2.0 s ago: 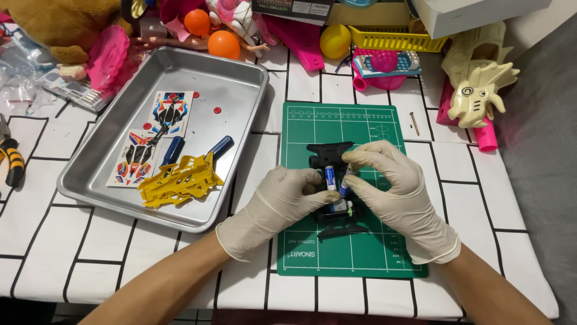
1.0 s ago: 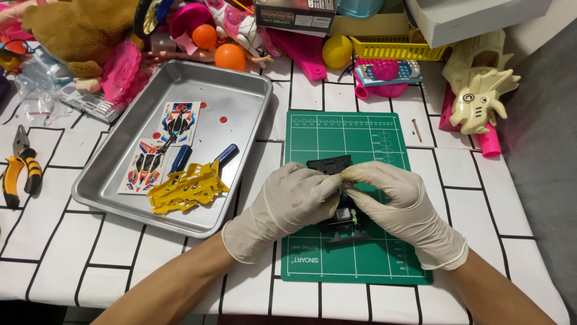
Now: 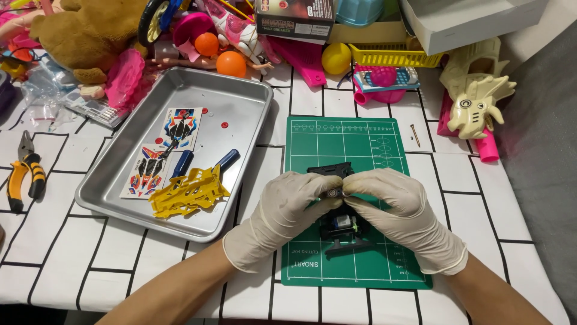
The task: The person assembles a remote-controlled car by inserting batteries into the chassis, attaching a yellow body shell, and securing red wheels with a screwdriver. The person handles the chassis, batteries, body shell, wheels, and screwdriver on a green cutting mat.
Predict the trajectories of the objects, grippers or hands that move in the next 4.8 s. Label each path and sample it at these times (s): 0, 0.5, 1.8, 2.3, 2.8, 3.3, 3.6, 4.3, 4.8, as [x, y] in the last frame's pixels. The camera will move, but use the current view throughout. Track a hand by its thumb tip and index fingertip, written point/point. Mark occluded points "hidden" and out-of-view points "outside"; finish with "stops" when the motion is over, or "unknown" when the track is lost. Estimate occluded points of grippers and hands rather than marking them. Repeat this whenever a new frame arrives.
blue and white AA battery: [334, 192] [341, 194] [246, 127] [220, 116] stops
black plastic battery clip: [170, 149] [170, 149] [170, 149] [170, 149] [170, 149] [170, 149] [170, 149] [162, 143] [145, 158]
left hand: [340, 196]/[340, 179] [341, 197]/[340, 184] [243, 123]/[236, 110] [221, 118]/[224, 109] [178, 120]/[181, 114] [175, 124]/[176, 118] [169, 123]/[176, 115] [169, 138]/[176, 130] [164, 145]/[172, 139]
right hand: [343, 192]/[341, 190] [342, 191]/[343, 191] [350, 183]/[345, 180] [353, 182]/[348, 180] [356, 180]/[351, 177] [363, 174]/[358, 171] stops

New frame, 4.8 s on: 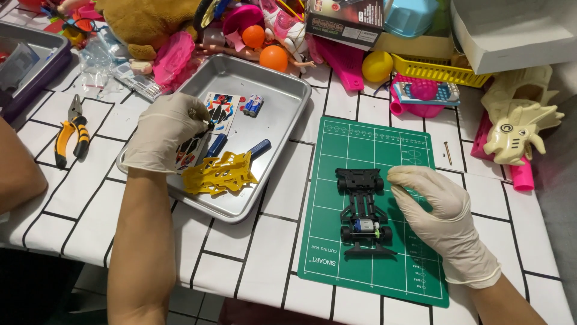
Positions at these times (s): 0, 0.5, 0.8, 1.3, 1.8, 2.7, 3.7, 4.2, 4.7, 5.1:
black plastic battery clip: [207, 129] [210, 130] [213, 124] [336, 164] [362, 187] [360, 194] [361, 200] [364, 198] [367, 198] [368, 201]
left hand: [201, 127]/[209, 122] [205, 137]/[212, 130] [214, 123]/[215, 115] [337, 157]/[337, 148] [361, 181]/[361, 180] [348, 195]/[351, 184] [346, 212]/[351, 196] [347, 208]/[352, 197] [347, 207]/[357, 198] [343, 204]/[369, 194]
right hand: [393, 184]/[390, 179] [393, 184]/[391, 179] [390, 182]/[387, 180] [386, 185]/[385, 179] [371, 197]/[369, 184] [375, 198]/[372, 196] [372, 198]/[368, 199] [375, 199]/[369, 197] [378, 200]/[371, 198] [391, 196]/[376, 197]

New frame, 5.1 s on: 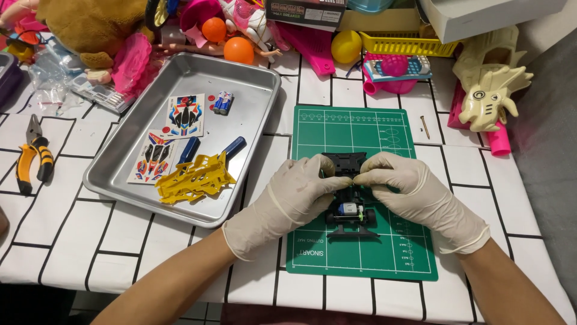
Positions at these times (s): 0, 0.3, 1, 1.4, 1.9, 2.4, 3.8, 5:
yellow car body shell: [195, 179] [195, 179] [195, 179] [195, 179] [195, 179] [195, 179] [345, 180] [354, 173]
left hand: [327, 193]/[350, 180] [327, 193]/[354, 180] [329, 193]/[352, 186] [329, 192]/[342, 174] [313, 158]/[323, 157] [226, 162]/[231, 145] [338, 190]/[330, 193] [344, 202]/[337, 196]
right hand: [372, 178]/[358, 182] [378, 179]/[359, 183] [379, 181]/[358, 189] [383, 175]/[361, 179] [381, 175]/[361, 176] [375, 173]/[357, 170] [369, 221]/[357, 160] [364, 213]/[361, 141]

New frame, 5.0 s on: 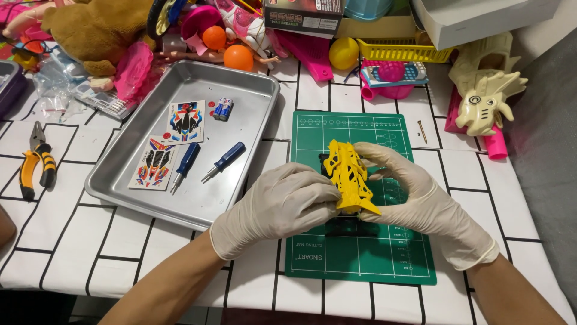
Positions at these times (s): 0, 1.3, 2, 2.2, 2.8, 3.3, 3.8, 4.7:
black toy car chassis: [348, 215] [341, 197] [342, 193] stops
left hand: [340, 206]/[333, 200] [338, 227]/[327, 145] [337, 224]/[324, 145] [339, 224]/[325, 148] [333, 220]/[325, 153] [332, 220]/[325, 154] [338, 226]/[328, 152] [344, 216]/[335, 159]
right hand: [361, 217]/[357, 146] [369, 178]/[357, 152] [356, 215]/[349, 165] [352, 221]/[348, 170] [359, 215]/[348, 173] [361, 212]/[345, 174] [363, 211]/[347, 173] [353, 214]/[339, 171]

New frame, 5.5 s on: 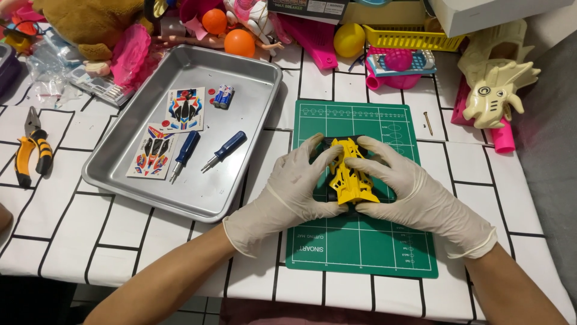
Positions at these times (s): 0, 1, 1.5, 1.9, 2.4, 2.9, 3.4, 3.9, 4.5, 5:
small black body lock: hidden hidden hidden hidden hidden hidden hidden hidden [262, 108] [343, 178]
left hand: [345, 211]/[339, 145] [312, 188]/[338, 146] [315, 187]/[337, 146] [305, 150]/[308, 118] [169, 102]/[188, 84] [188, 117]/[198, 107] [176, 115]/[189, 111] [182, 91]/[188, 88] [259, 107]/[261, 98] [340, 173]/[342, 167]
right hand: [357, 207]/[345, 158] [356, 208]/[342, 161] [354, 205]/[345, 163] [358, 211]/[348, 162] [358, 214]/[352, 161] [362, 213]/[356, 157] [363, 211]/[357, 157] [364, 211]/[357, 158] [367, 211]/[358, 159] [356, 188]/[364, 175]

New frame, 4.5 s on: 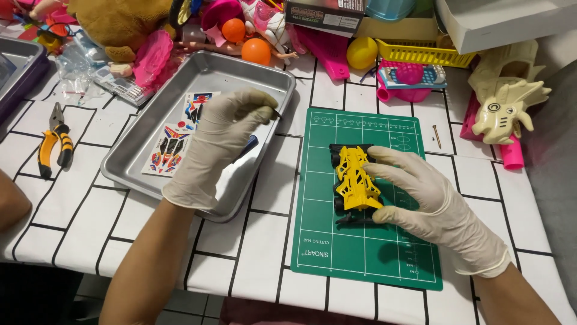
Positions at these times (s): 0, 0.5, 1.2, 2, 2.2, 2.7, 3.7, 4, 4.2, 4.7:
small black body lock: [276, 114] [351, 184] [361, 194] [360, 216] [358, 213] [355, 211] hidden hidden hidden hidden
left hand: [272, 112]/[275, 104] [348, 179]/[350, 174] [363, 191]/[364, 182] [348, 242]/[364, 173] [348, 231]/[363, 177] stops
right hand: [373, 217]/[367, 167] [364, 195]/[372, 182] [368, 186]/[371, 193] [372, 206]/[364, 212] [367, 204]/[362, 207] [368, 200]/[361, 208] [363, 203]/[359, 204] [362, 201]/[358, 189] [367, 200]/[364, 203] [363, 198]/[352, 203]

